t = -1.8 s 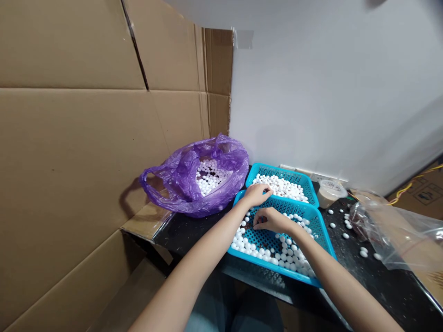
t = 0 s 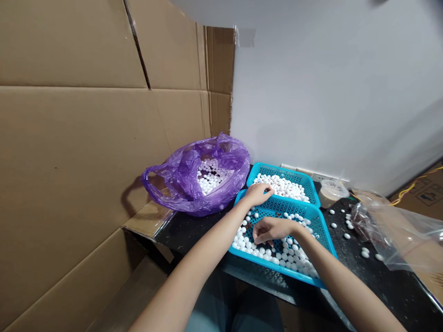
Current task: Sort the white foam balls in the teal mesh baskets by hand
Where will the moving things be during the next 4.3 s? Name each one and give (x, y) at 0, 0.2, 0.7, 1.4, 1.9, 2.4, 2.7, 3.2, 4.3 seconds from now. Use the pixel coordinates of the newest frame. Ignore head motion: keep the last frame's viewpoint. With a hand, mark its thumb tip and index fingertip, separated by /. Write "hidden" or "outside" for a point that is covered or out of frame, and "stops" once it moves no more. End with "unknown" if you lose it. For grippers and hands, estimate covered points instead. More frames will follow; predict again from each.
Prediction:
white foam ball: hidden hidden hidden hidden hidden hidden hidden (254, 247) (255, 234)
right hand: (256, 244)/(259, 244) (256, 244)/(258, 245) (255, 245)/(258, 244) (257, 243)/(257, 243) (258, 245)/(256, 245) (257, 245)/(257, 244) (256, 245)/(257, 243) (258, 253)/(253, 248) (262, 237)/(256, 232)

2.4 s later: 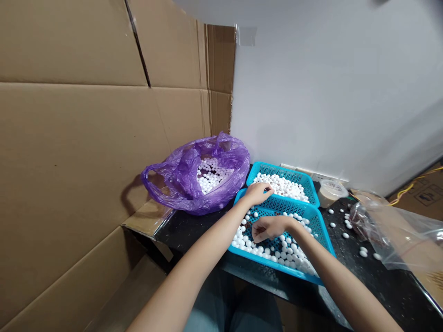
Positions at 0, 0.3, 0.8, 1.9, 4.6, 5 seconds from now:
white foam ball: hidden hidden (253, 246) (254, 233) hidden hidden
right hand: (256, 243)/(256, 243) (255, 244)/(256, 242) (258, 252)/(252, 247) (261, 236)/(255, 231) (291, 326)/(284, 324) (281, 189)/(281, 193)

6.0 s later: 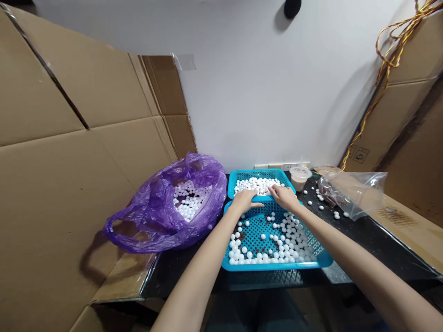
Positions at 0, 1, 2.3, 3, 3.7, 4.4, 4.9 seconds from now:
right hand: (269, 188)/(273, 193) (266, 185)/(268, 191) (267, 219)/(266, 219) (270, 231)/(270, 232) (269, 233)/(270, 233) (264, 218)/(263, 220) (270, 250)/(268, 246)

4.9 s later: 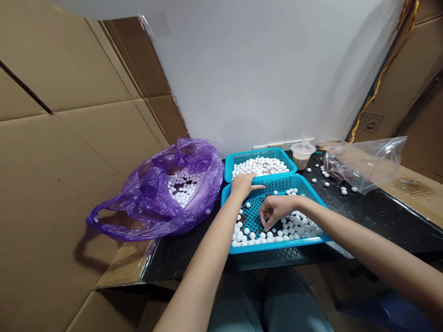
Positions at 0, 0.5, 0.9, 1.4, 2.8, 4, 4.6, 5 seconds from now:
right hand: (267, 232)/(266, 227) (264, 215)/(264, 214) (269, 213)/(271, 213) (267, 212)/(269, 212) (267, 214)/(269, 215) stops

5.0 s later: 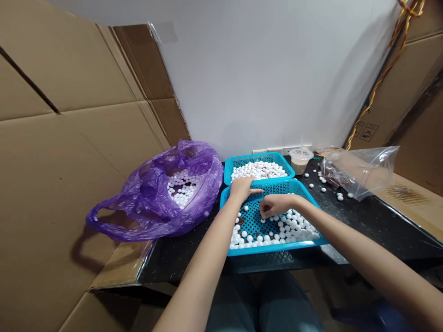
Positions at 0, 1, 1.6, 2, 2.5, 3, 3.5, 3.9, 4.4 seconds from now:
right hand: (265, 218)/(265, 219) (263, 221)/(261, 218) (272, 168)/(271, 168) (275, 170)/(277, 161) (261, 194)/(261, 195) (267, 195)/(265, 197) (262, 199)/(257, 199) (260, 201)/(257, 202) (247, 223)/(241, 218)

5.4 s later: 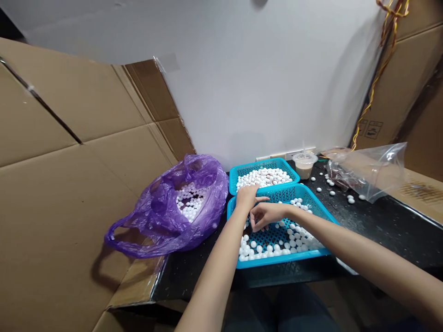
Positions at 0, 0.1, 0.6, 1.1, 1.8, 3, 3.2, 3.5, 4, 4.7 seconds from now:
right hand: (254, 233)/(255, 228) (256, 234)/(255, 228) (257, 236)/(254, 236) (260, 240)/(253, 236) (255, 241)/(251, 236) (254, 244)/(254, 236) (254, 243)/(249, 236) (256, 244)/(250, 233) (255, 244)/(254, 231) (254, 246)/(252, 236)

